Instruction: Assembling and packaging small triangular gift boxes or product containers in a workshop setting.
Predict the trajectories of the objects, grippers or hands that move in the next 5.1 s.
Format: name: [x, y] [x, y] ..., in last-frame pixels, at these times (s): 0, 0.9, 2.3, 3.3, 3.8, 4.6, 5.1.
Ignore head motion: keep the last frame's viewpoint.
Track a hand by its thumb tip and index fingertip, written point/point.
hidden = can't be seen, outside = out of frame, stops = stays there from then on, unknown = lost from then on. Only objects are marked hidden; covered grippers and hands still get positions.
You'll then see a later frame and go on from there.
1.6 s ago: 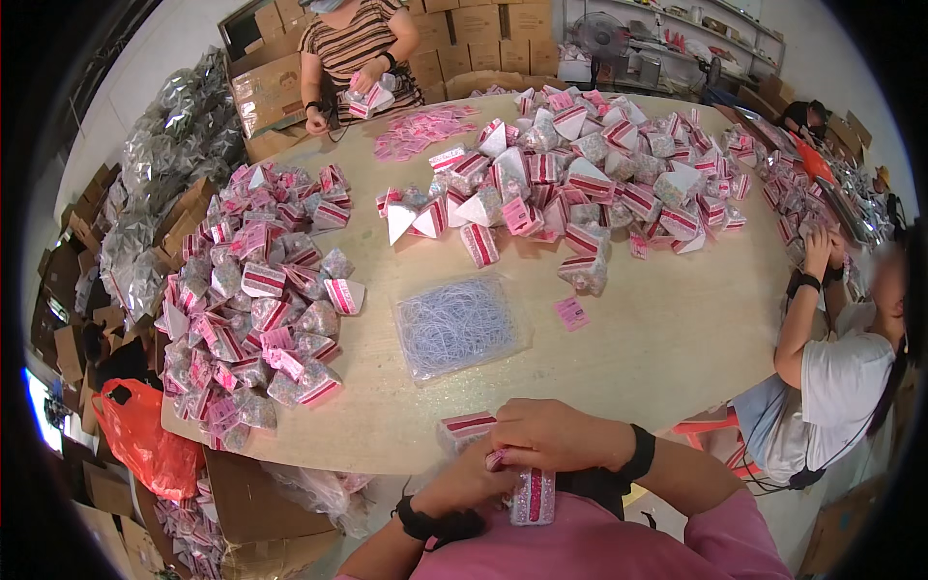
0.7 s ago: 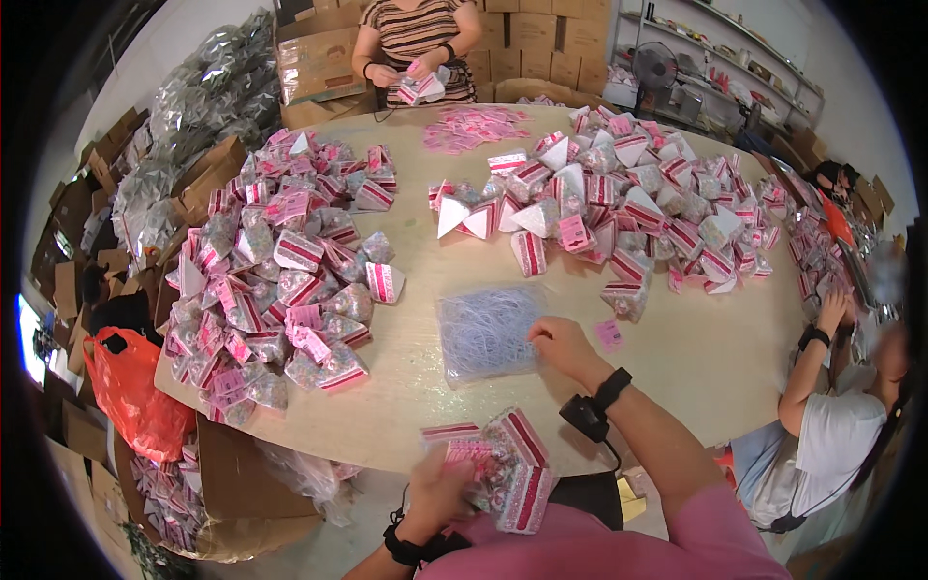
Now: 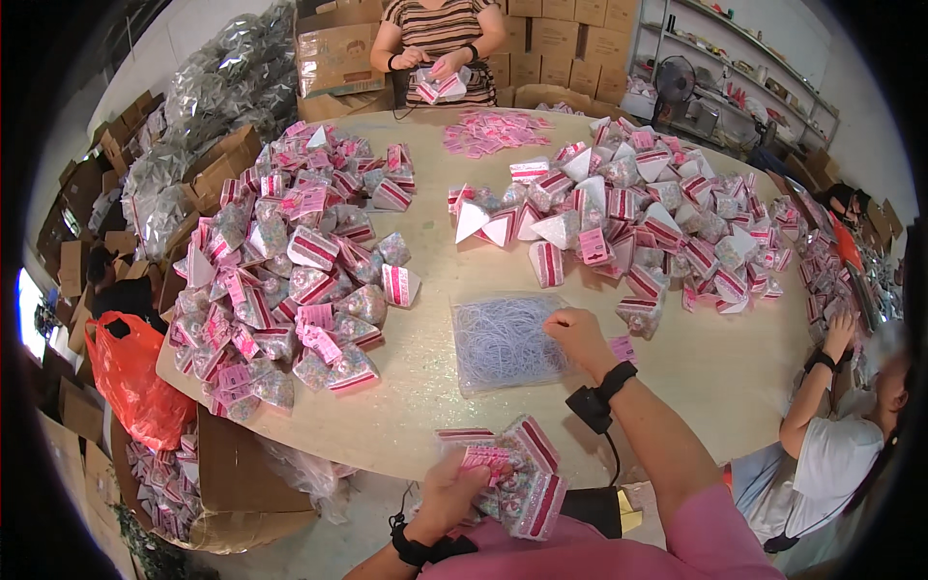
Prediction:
bunch of triangular gift boxes with pink tags: [510, 476] [537, 478] [601, 505] [597, 504] stops
thin white string: [548, 325] [632, 334] [652, 461] [653, 444] [651, 441] [646, 437] [642, 432]
left hand: [486, 472]/[494, 455] [515, 470]/[526, 459] [602, 469]/[604, 439] [603, 470]/[606, 450] [596, 466]/[600, 448] [593, 466]/[593, 441] [593, 467]/[590, 442]
right hand: [548, 329]/[547, 327] [636, 345]/[637, 348] [659, 457]/[656, 458] [661, 439]/[660, 443] [659, 440]/[657, 445] [653, 436]/[652, 440] [650, 431]/[648, 435]

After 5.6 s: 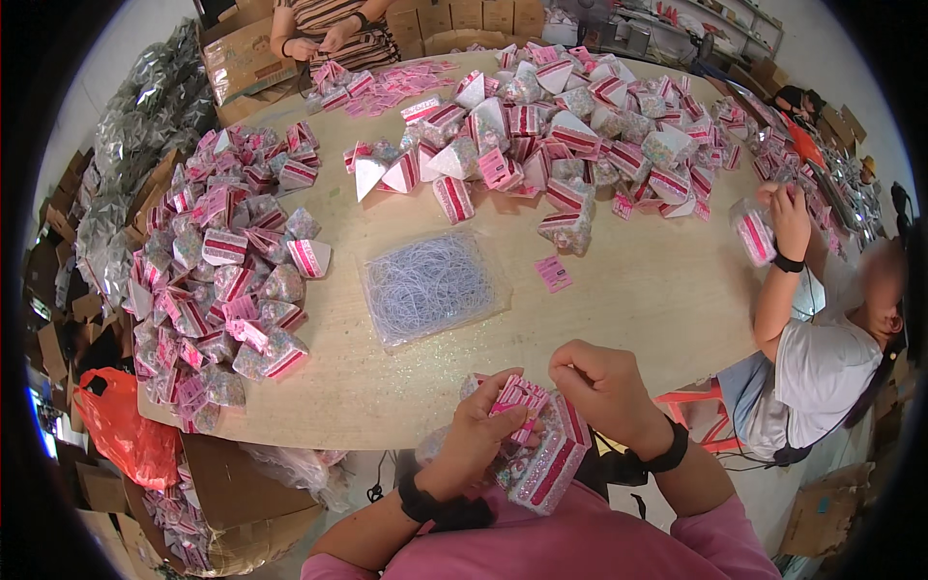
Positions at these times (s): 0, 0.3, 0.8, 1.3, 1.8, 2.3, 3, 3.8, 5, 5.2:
bunch of triangular gift boxes with pink tags: [536, 442] [536, 444] [534, 448] [470, 442] [470, 450] [473, 455] [473, 455] stops
thin white string: [552, 373] [543, 387] [538, 395] [516, 405] hidden hidden hidden [515, 385] [531, 445] [524, 458]
left hand: [524, 408]/[521, 374] [524, 408]/[522, 374] [524, 414]/[532, 392] [437, 439]/[449, 426] [415, 458]/[435, 459] [411, 455]/[432, 450] [416, 459]/[435, 454] [415, 459]/[436, 451] [408, 449]/[431, 434] [408, 450]/[432, 435]
right hand: [558, 371]/[558, 371] [551, 390]/[552, 387] [546, 405]/[552, 402] [534, 413]/[530, 416] [520, 383]/[502, 370] [500, 408]/[488, 401] [497, 411]/[483, 402] [519, 404]/[490, 395] [541, 445]/[530, 433] [536, 460]/[517, 446]

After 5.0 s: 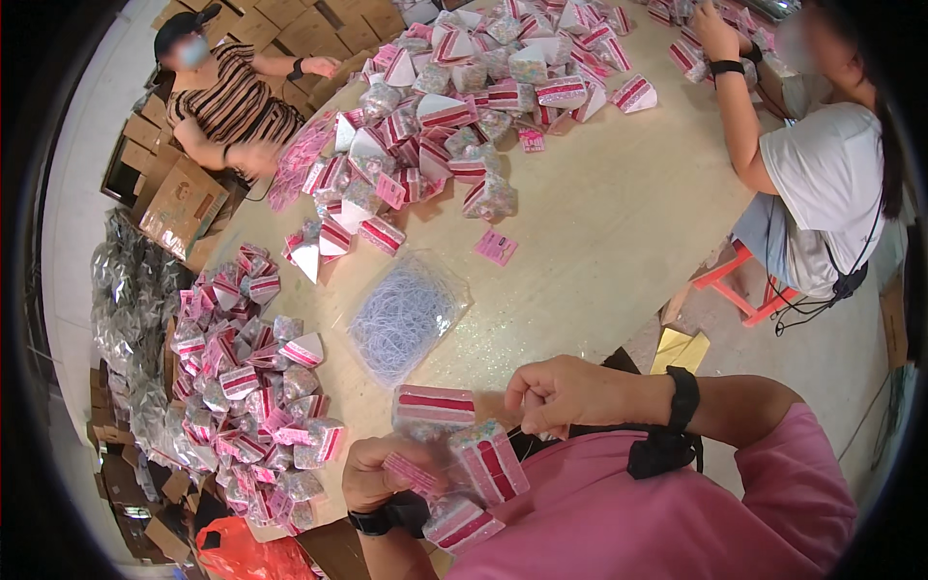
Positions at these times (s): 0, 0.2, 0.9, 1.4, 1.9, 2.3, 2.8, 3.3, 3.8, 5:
bunch of triangular gift boxes with pink tags: [457, 463] [459, 463] [459, 462] [494, 423] [465, 367] [453, 349] [429, 375] [433, 362] [448, 388] [442, 396]
thin white string: [516, 432] [523, 443] [522, 450] [574, 333] [510, 349] [455, 291] [358, 347] [428, 390] [408, 348] [407, 363]
left hand: [403, 480]/[422, 459] [404, 481]/[423, 460] [413, 476]/[425, 454] [469, 401]/[481, 383] [429, 344]/[434, 332] [420, 327]/[418, 313] [373, 356]/[406, 343] [405, 381]/[407, 369] [411, 358]/[416, 363] [399, 353]/[403, 361]
right hand: [522, 430]/[516, 419] [531, 442]/[516, 434] [532, 449]/[541, 450] [589, 317]/[589, 324] [529, 327]/[528, 331] [465, 271]/[463, 279] [352, 334]/[359, 341] [454, 408]/[460, 413] [412, 335]/[413, 327] [420, 368]/[417, 367]

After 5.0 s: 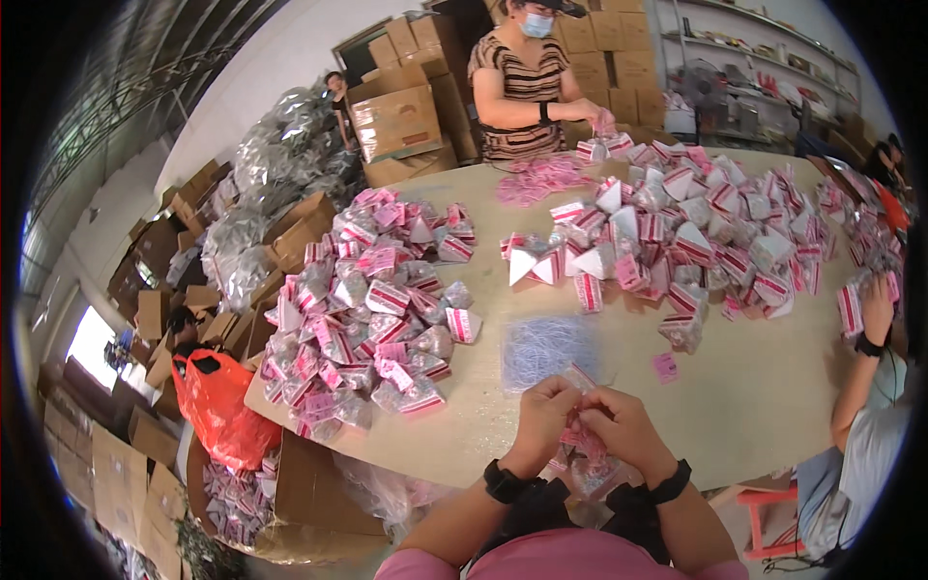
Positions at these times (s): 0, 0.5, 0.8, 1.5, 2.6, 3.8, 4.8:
bunch of triangular gift boxes with pink tags: [584, 442] [584, 447] [582, 452] [339, 294] hidden hidden hidden
thin white string: [580, 403] [589, 389] [609, 352] [309, 198] hidden hidden hidden
triangular gift box with pink tag: [680, 332] [680, 332] [680, 332] [680, 332] [680, 332] [576, 481] [579, 449]
left hand: [579, 392]/[577, 400] [578, 383]/[583, 392] [582, 388]/[586, 397] [304, 197]/[311, 202] [457, 383]/[461, 385] [601, 448]/[610, 446] [584, 392]/[607, 401]
right hand: [588, 412]/[585, 411] [600, 393]/[600, 399] [679, 307]/[672, 311] [623, 400]/[621, 403] [663, 374]/[673, 368] [625, 316]/[624, 324] [703, 347]/[706, 345]

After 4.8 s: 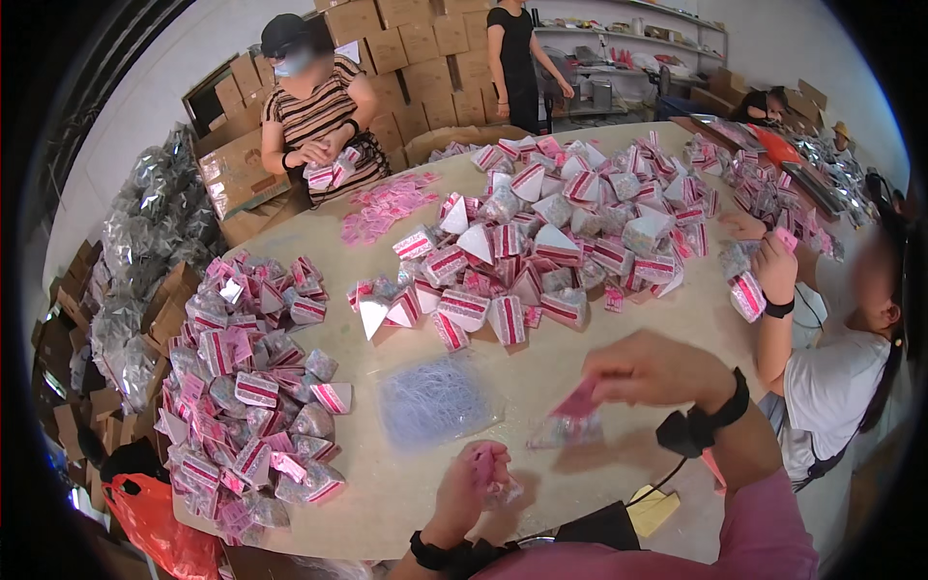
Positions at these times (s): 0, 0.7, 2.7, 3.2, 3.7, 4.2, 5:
triangular gift box with pink tag: [500, 489] [512, 510] [451, 472] [476, 455] [474, 505] [480, 510] [482, 520]
triangular gift box with pink tag: [570, 426] [545, 511] hidden hidden [493, 487] [501, 497] [510, 512]
triangular gift box with pink tag: [506, 319] [506, 319] [571, 537] [520, 528] [473, 519] [472, 519] [493, 549]
triangular gift box with pink tag: [464, 309] [464, 309] [464, 309] [464, 309] [464, 321] [583, 373] [592, 424]
left hand: [481, 450]/[510, 450] [521, 475]/[533, 478] [454, 463]/[492, 457] [488, 471]/[494, 463] [461, 490]/[475, 480] [466, 482]/[482, 479] [476, 487]/[483, 494]
right hand: [601, 394]/[605, 386] [508, 426]/[509, 417] [550, 473]/[545, 478] [496, 469]/[494, 473] [486, 328]/[483, 296] [597, 393]/[593, 359] [591, 393]/[594, 372]

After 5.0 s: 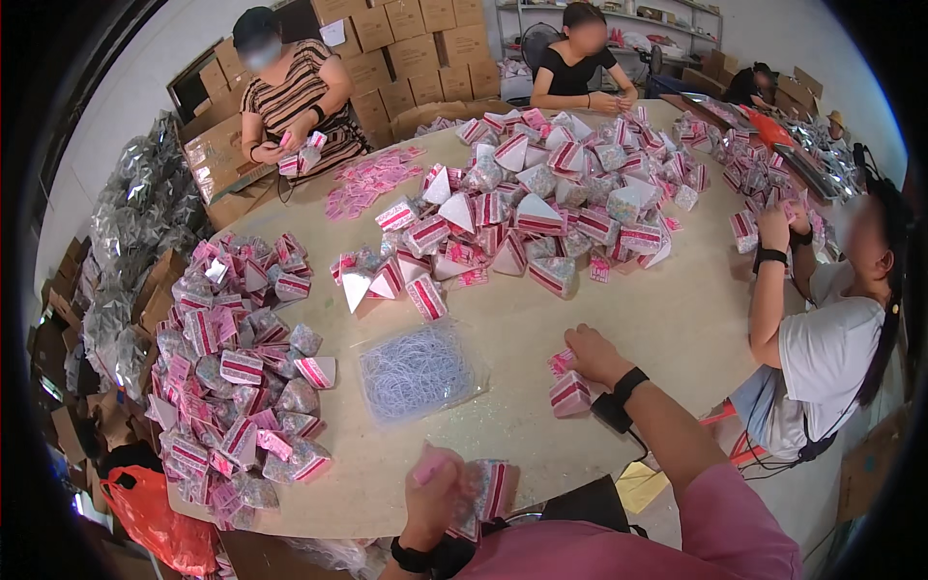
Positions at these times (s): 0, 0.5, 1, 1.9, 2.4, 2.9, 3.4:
triangular gift box with pink tag: [489, 486] [491, 484] [488, 480] [410, 474] [421, 480] stops
triangular gift box with pink tag: [570, 394] [564, 394] [527, 545] [461, 497] [463, 518] [472, 512] [463, 515]
left hand: [452, 460]/[461, 468] [442, 457]/[456, 463] [385, 448]/[457, 446] [479, 483]/[476, 453] [485, 481]/[482, 462] [490, 483]/[490, 460] [484, 479]/[488, 460]
right hand: [569, 363]/[571, 343] [589, 344]/[595, 336] [532, 482]/[516, 473] [451, 471]/[447, 461] [460, 480]/[447, 470] [463, 474]/[463, 462] [467, 480]/[454, 473]

